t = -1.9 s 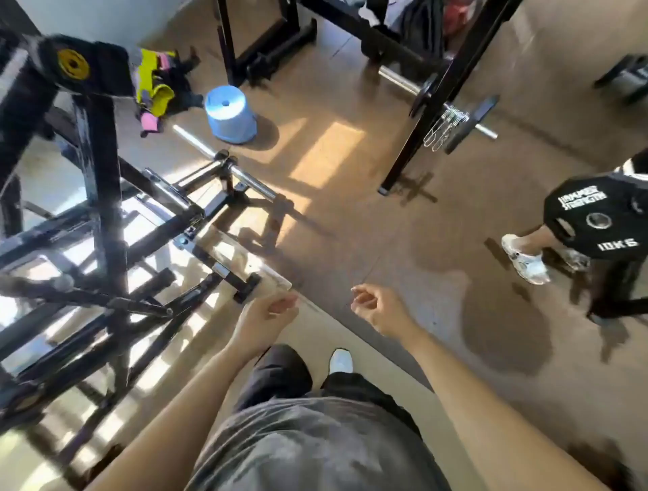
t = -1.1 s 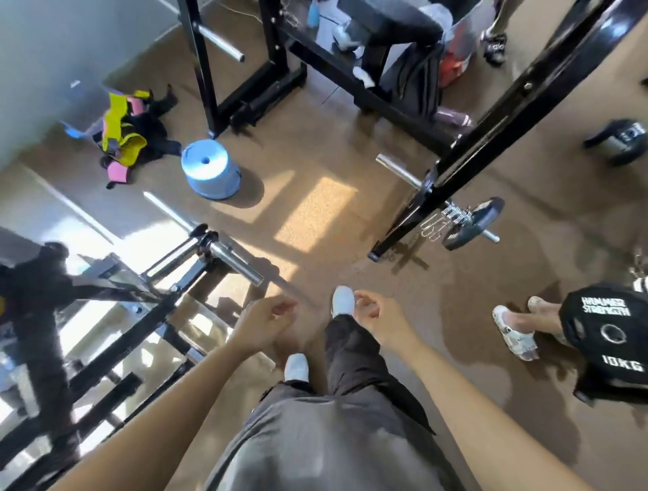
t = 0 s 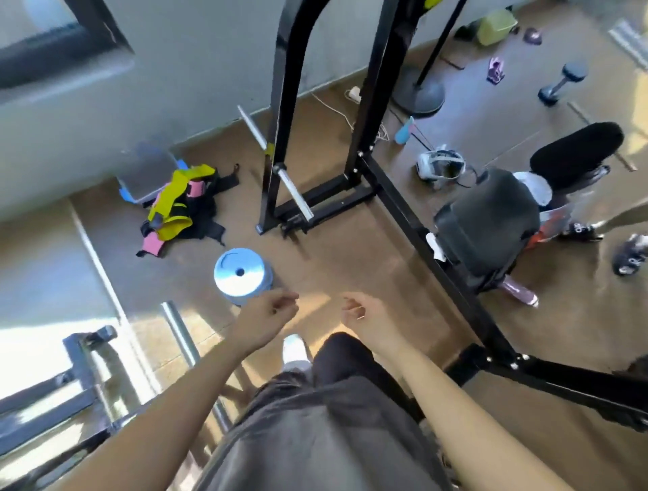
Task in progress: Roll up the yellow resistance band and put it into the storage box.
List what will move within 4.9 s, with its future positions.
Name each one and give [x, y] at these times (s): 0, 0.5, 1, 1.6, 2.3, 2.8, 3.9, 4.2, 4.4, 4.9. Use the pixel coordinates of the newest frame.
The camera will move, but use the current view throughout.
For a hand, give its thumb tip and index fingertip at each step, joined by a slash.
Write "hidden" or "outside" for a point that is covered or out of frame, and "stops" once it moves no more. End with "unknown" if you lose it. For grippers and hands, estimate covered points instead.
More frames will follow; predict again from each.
yellow resistance band: [177, 187] [177, 187] [177, 187] [177, 187] [177, 187] [170, 201] [163, 178] [165, 174] [177, 179] [186, 184]
left hand: [296, 307]/[297, 301] [227, 199]/[228, 199] [123, 163]/[128, 161] [56, 126]/[61, 125] [151, 198]/[151, 197] [161, 203]/[156, 203] [129, 171]/[136, 170] [140, 187]/[146, 190] [161, 205]/[161, 206] [178, 217]/[173, 214]
right hand: [344, 317]/[338, 300] [269, 195]/[263, 185] [168, 141]/[167, 135] [105, 108]/[107, 109] [161, 186]/[159, 184] [172, 196]/[169, 191] [141, 173]/[137, 170] [149, 163]/[155, 166] [163, 173]/[169, 174] [174, 174]/[181, 176]

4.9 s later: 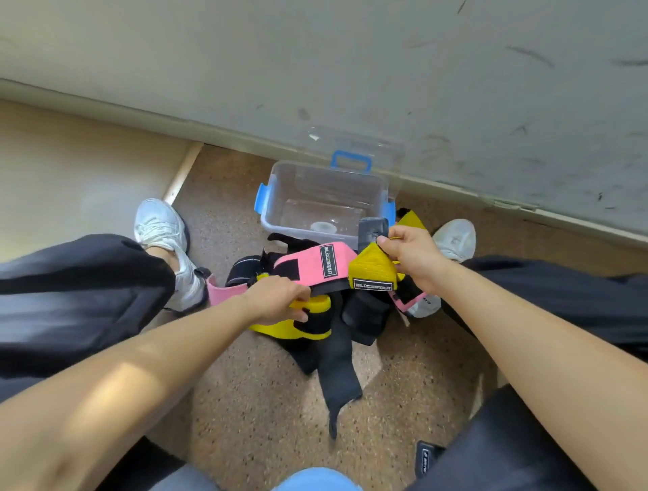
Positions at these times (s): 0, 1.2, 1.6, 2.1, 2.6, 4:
yellow resistance band: [373, 266] [405, 163] [395, 161] [376, 169] [367, 170] [398, 147]
left hand: [305, 316]/[301, 301] [363, 90]/[355, 80] [371, 105]/[363, 96] [364, 110]/[355, 112] [371, 100]/[361, 102] [384, 94]/[368, 108]
right hand: [376, 239]/[383, 250] [422, 60]/[408, 66] [411, 65]/[413, 68] [386, 103]/[400, 99] [384, 94]/[386, 99] [384, 145]/[407, 74]

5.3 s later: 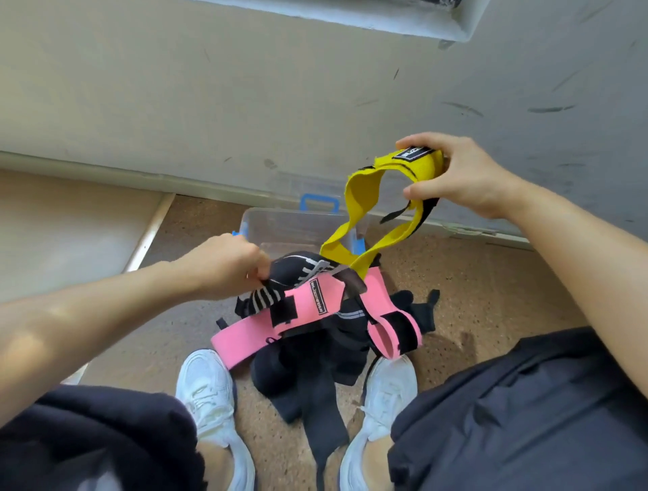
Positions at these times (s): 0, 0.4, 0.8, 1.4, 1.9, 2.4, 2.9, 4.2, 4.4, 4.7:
yellow resistance band: [390, 192] [377, 203] [384, 213] [376, 231] [352, 252] [350, 251] [321, 286] [350, 271] [338, 297] [359, 291]
black strap with white stripes: [278, 283] [283, 312] [305, 312] [291, 291] [289, 269] [238, 336] [269, 309] [248, 322] stops
left hand: [257, 276]/[258, 277] [316, 280]/[315, 261] [342, 271]/[321, 258] [313, 241]/[310, 233] [309, 225]/[312, 228] [233, 307]/[224, 307] [289, 264]/[282, 265] [306, 256]/[306, 253] [285, 230]/[291, 228] [303, 211]/[309, 205]
right hand: [406, 195]/[396, 151] [393, 208]/[376, 156] [399, 222]/[381, 172] [403, 249]/[389, 205] [328, 249]/[323, 201] [379, 244]/[370, 206] [310, 289]/[307, 249] [332, 258]/[334, 238] [363, 289]/[355, 263] [341, 219]/[334, 224]

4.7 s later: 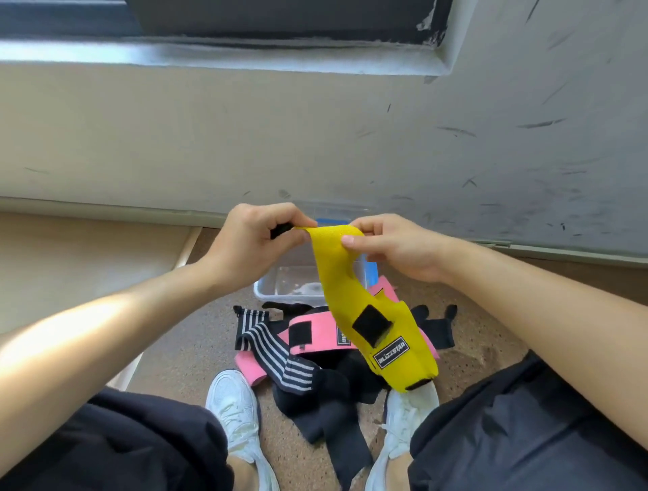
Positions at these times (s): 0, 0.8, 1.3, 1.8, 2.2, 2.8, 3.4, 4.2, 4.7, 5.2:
yellow resistance band: [362, 304] [347, 271] [361, 232] [351, 209] [348, 204] [347, 198] [383, 201] [382, 191] [375, 198] [376, 183]
left hand: [307, 234]/[312, 228] [323, 196]/[315, 192] [343, 180]/[341, 155] [340, 145]/[340, 143] [333, 144]/[334, 155] [347, 148]/[341, 130] [373, 133]/[378, 145] [371, 150]/[367, 135] [368, 142]/[371, 131] [367, 145]/[378, 139]
right hand: [343, 239]/[337, 244] [329, 225]/[338, 207] [357, 179]/[349, 177] [356, 147]/[343, 138] [353, 149]/[345, 134] [369, 128]/[350, 149] [395, 151]/[391, 128] [394, 148]/[387, 138] [394, 142]/[381, 137] [393, 140]/[388, 125]

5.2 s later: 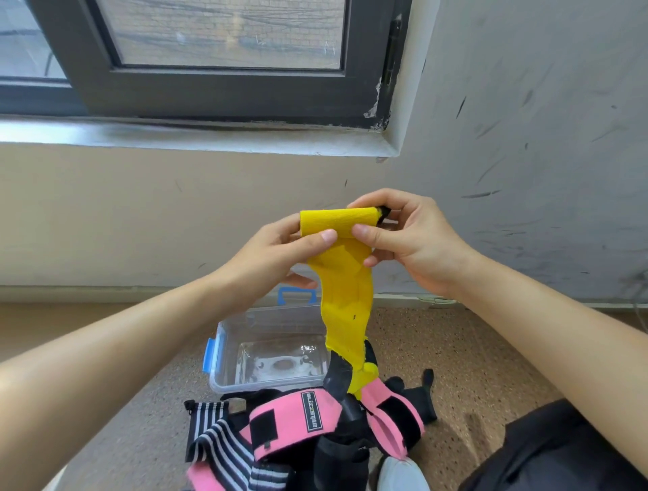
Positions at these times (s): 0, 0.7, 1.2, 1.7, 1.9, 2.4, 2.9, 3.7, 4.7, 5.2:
yellow resistance band: [342, 273] [328, 274] [333, 273] [330, 275] [333, 271] [330, 278] [327, 264] [325, 265] [315, 262] [314, 258]
left hand: [330, 237]/[340, 225] [324, 241]/[319, 217] [320, 222]/[327, 231] [326, 252]/[323, 215] [327, 254]/[330, 224] [329, 234]/[325, 224] [330, 250]/[320, 214] [327, 262]/[317, 215] [321, 262]/[313, 216] [313, 234]/[318, 218]
right hand: [357, 231]/[349, 214] [352, 220]/[332, 220] [351, 231]/[341, 206] [349, 227]/[330, 230] [350, 233]/[339, 221] [339, 253]/[335, 215] [346, 230]/[328, 223] [336, 232]/[320, 236] [341, 247]/[325, 232] [335, 257]/[329, 214]

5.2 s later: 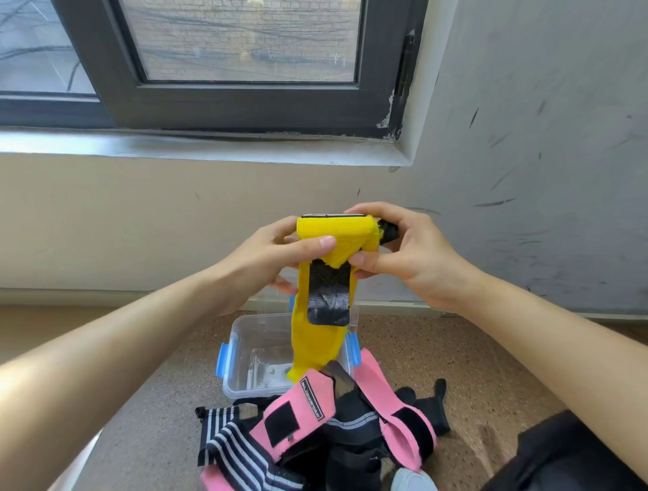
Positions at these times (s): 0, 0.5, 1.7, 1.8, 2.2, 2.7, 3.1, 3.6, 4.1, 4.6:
yellow resistance band: [331, 265] [330, 258] [270, 281] [262, 284] [233, 292] [253, 309] [276, 309] [299, 296] [295, 296] [302, 287]
pink strap with black velcro: [294, 411] [294, 411] [294, 411] [294, 411] [250, 408] [301, 425] stops
left hand: [332, 242]/[335, 227] [334, 263]/[320, 212] [275, 272]/[277, 247] [269, 278]/[267, 249] [242, 275]/[236, 254] [262, 307]/[255, 269] [277, 309]/[274, 271] [286, 276]/[297, 271] [286, 287]/[287, 259] [285, 272]/[300, 271]
right hand: [351, 264]/[346, 222] [347, 243]/[330, 231] [289, 284]/[284, 242] [289, 300]/[286, 255] [277, 340]/[277, 341] [325, 366]/[315, 360] [293, 266]/[278, 273] [306, 286]/[299, 251] [310, 262]/[289, 260] [308, 274]/[304, 249]

